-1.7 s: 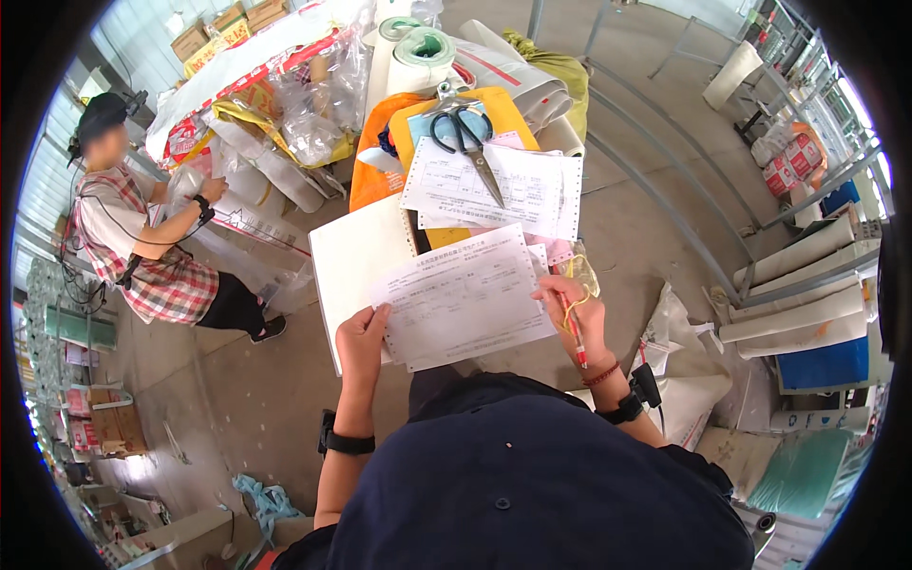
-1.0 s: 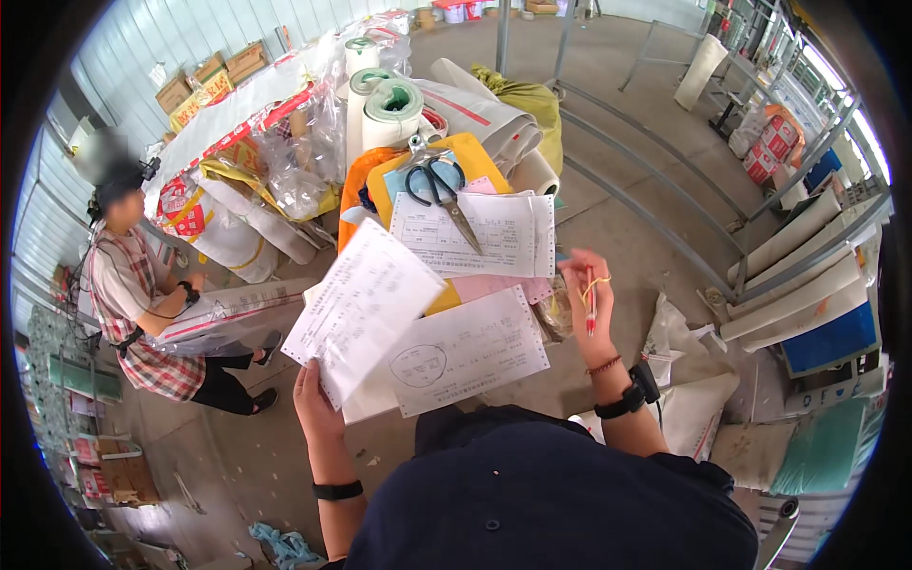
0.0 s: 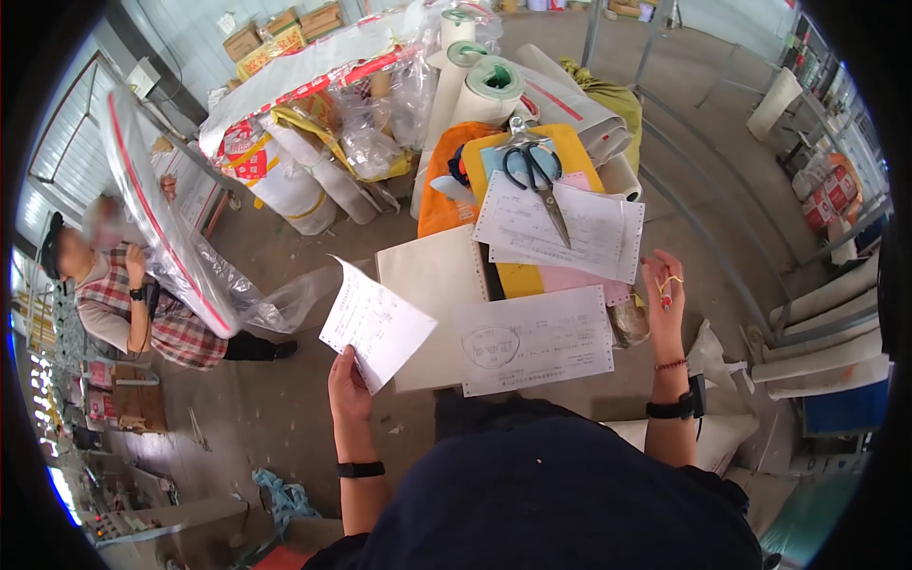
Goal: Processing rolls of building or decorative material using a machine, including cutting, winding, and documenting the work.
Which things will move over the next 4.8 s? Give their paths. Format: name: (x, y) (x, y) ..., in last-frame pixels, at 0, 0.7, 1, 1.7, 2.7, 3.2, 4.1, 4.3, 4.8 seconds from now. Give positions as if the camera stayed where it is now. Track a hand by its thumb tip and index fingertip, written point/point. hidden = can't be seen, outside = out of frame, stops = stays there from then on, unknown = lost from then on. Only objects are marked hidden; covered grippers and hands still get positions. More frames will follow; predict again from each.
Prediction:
white printed form: (375, 326) (332, 289) (268, 277) (199, 263) (215, 130) (220, 92) hidden hidden hidden
white form with circled note: (536, 339) (536, 339) (536, 339) (536, 339) (536, 339) (536, 339) (536, 339) (536, 339) (518, 329)
red pen with yellow string: (664, 288) (665, 274) (670, 276) hidden hidden hidden (641, 363) (636, 361) (606, 376)
left hand: (347, 348)/(355, 338) (313, 321)/(320, 313) (265, 313)/(273, 306) (214, 304)/(217, 298) (220, 158)/(222, 156) (272, 153)/(284, 148) (97, 283)/(138, 340) (89, 289)/(107, 395) (279, 278)/(314, 283)
right hand: (647, 270)/(658, 253) (641, 260)/(653, 245) (648, 263)/(656, 248) (675, 263)/(678, 254) (597, 286)/(635, 283) (620, 310)/(631, 311) (634, 335)/(652, 327) (633, 328)/(651, 317) (597, 353)/(617, 347)

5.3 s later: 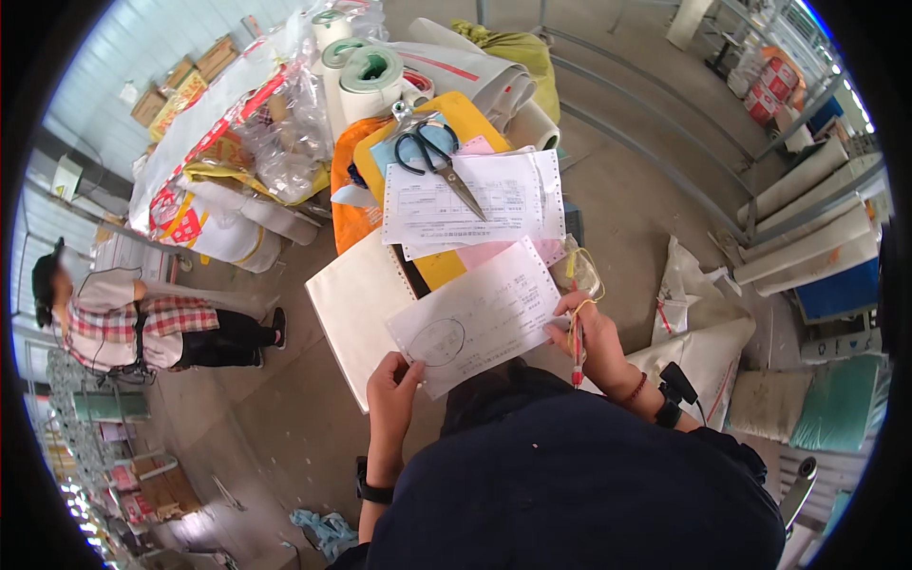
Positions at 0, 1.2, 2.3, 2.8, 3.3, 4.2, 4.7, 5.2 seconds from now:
white form with circled note: (475, 316) (482, 233) (322, 296) (344, 346) (354, 363) (358, 368) stops
red pen with yellow string: (577, 352) (558, 222) (442, 310) (476, 266) (427, 154) (478, 209) (481, 216) (476, 220)
yellow clipboard with papers: (445, 190) (438, 195) (285, 282) (297, 313) (302, 318) (307, 319) stops
black-handled scissors: (437, 167) (439, 163) (248, 262) (264, 293) (273, 300) (281, 306) stops
black smartphone: (412, 274) (412, 274) (421, 255) (436, 242) (385, 153) (397, 156) stops
white printed form: (465, 198) (464, 185) (301, 245) (311, 290) (318, 303) (324, 310) stops
left hand: (419, 364)/(415, 368) (399, 214)/(395, 198) (269, 337)/(277, 313) (284, 373)/(286, 353) (288, 379)/(289, 361) (296, 378)/(294, 363) stops
right hand: (547, 336)/(560, 316) (534, 220)/(554, 194) (434, 313)/(432, 274) (476, 277)/(467, 242) (424, 159)/(405, 134) (436, 215)/(441, 218) (445, 217)/(454, 216) (441, 218)/(451, 216)

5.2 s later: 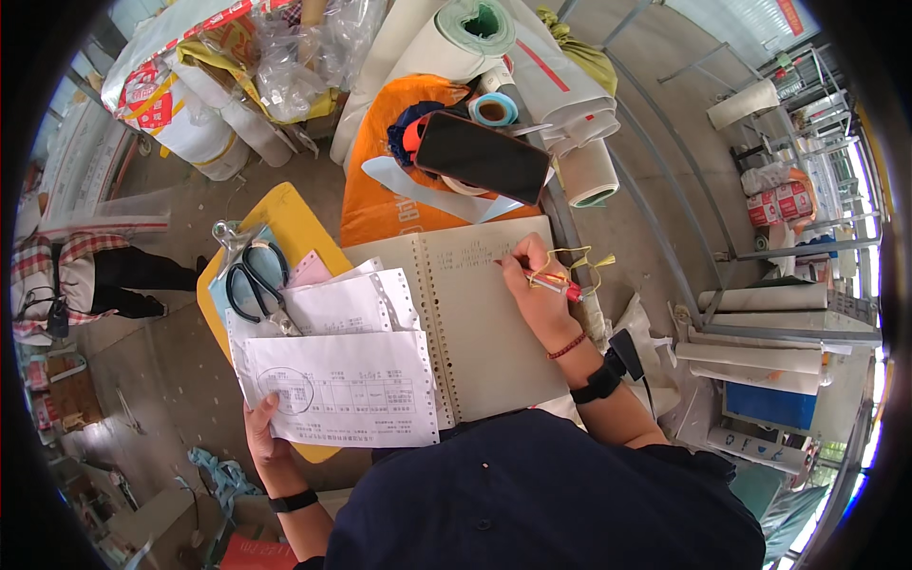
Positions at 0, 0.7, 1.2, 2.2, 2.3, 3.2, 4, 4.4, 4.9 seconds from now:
white form with circled note: (339, 389) (340, 387) (339, 386) (335, 384) (335, 384) (518, 386) (533, 388) (501, 340) (501, 342)
red pen with yellow string: (544, 279) (549, 277) (554, 278) (557, 275) (557, 275) (719, 388) (705, 457) (592, 403) (554, 397)
yellow clipboard with papers: (295, 321) (294, 322) (292, 323) (289, 322) (289, 322) (484, 319) (486, 324) stops
black-handled scissors: (268, 298) (267, 300) (265, 301) (261, 298) (261, 298) (488, 291) (498, 291) (491, 275) (491, 275)
white printed form: (322, 315) (319, 313) (318, 312) (315, 310) (315, 310) (535, 342) (543, 348) (526, 384) (526, 384)
left hand: (271, 396)/(271, 367) (271, 396)/(270, 369) (271, 398)/(266, 371) (270, 398)/(264, 370) (270, 398)/(263, 370) (444, 389)/(439, 353) (462, 371)/(446, 342) (438, 342)/(401, 354) (373, 386)/(365, 381)
right hand: (505, 258)/(517, 260) (511, 258)/(522, 261) (515, 257)/(526, 261) (515, 257)/(526, 263) (515, 257)/(526, 263) (646, 305)/(652, 288) (609, 353)/(605, 339) (547, 304)/(540, 283) (546, 307)/(539, 295)

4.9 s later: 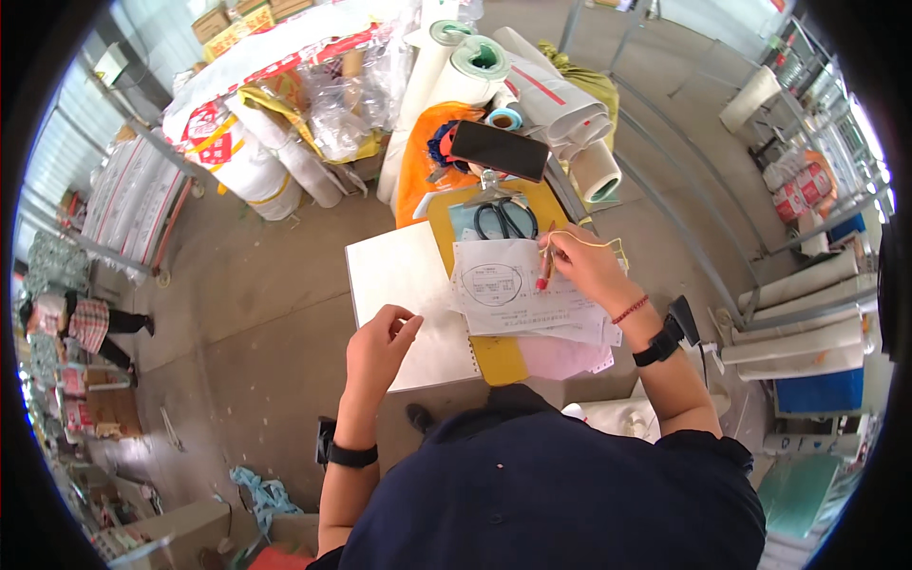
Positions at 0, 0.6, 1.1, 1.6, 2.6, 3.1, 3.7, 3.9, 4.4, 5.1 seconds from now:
white form with circled note: (524, 288) (524, 286) (517, 288) (517, 268) (484, 217) (390, 324) (388, 370) (387, 368) (388, 370) (345, 375)
red pen with yellow string: (546, 258) (553, 205) (576, 217) (576, 217) (576, 217) (576, 217) hidden hidden hidden hidden
black-handled scissors: (507, 227) (507, 227) (507, 227) (507, 227) (507, 227) (515, 255) (516, 252) (520, 249) (509, 204) (528, 210)
white printed form: (532, 309) (532, 309) (532, 309) (532, 309) (532, 309) (532, 309) (532, 309) (532, 309) (532, 309) (537, 289)
left hand: (415, 322)/(409, 325) (478, 309)/(443, 293) (440, 312)/(438, 317) (440, 272)/(441, 259) (463, 305)/(461, 287) (352, 376)/(360, 349) (354, 415)/(359, 388) (352, 412)/(357, 386) (355, 414)/(359, 387) (321, 402)/(321, 373)
right hand: (558, 253)/(550, 242) (561, 220)/(561, 207) (578, 253)/(574, 238) (521, 244)/(508, 221) (532, 226)/(507, 228) (533, 257)/(518, 262) (530, 258)/(520, 258) (529, 257)/(520, 252) (510, 207)/(506, 200) (588, 306)/(582, 297)

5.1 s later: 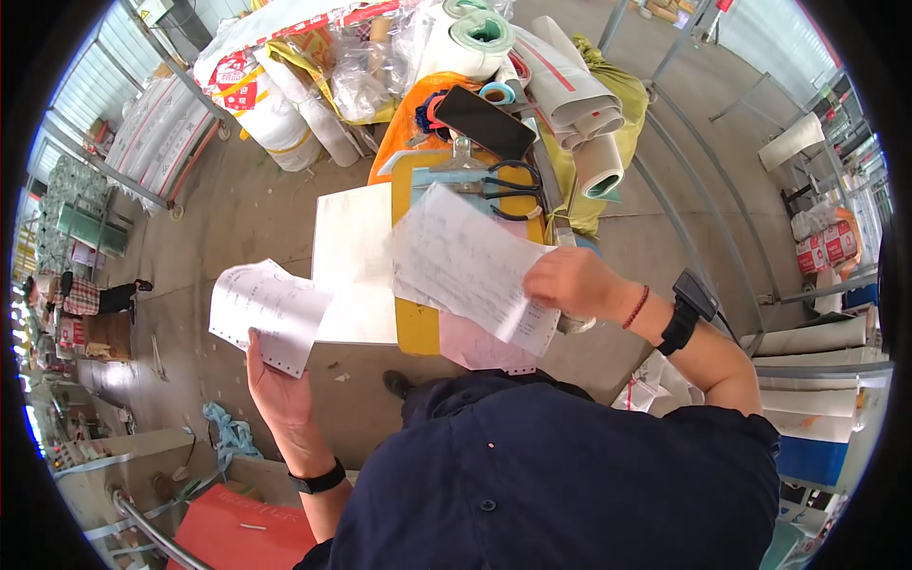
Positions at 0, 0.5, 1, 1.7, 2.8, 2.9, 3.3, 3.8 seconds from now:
white form with circled note: (269, 313) (375, 305) (294, 291) (365, 275) (426, 281) (416, 283) (396, 282) (387, 284)
white printed form: (475, 266) (433, 261) (287, 282) (353, 264) (383, 279) (366, 284) (324, 297) (316, 302)
white printed form: (482, 279) (482, 279) (484, 274) (535, 195) (433, 263) (422, 258) (402, 254) (392, 259)
left hand: (250, 336)/(260, 310) (387, 313)/(384, 286) (260, 335)/(258, 316) (329, 286)/(331, 256) (365, 309)/(374, 290) (354, 310)/(363, 289) (334, 313)/(340, 295) (320, 319)/(333, 299)
right hand: (542, 300)/(535, 288) (423, 313)/(408, 300) (557, 334)/(544, 328) (607, 212)/(606, 211) (496, 226)/(493, 200) (497, 229)/(492, 208) (472, 232)/(475, 241) (463, 235)/(464, 240)

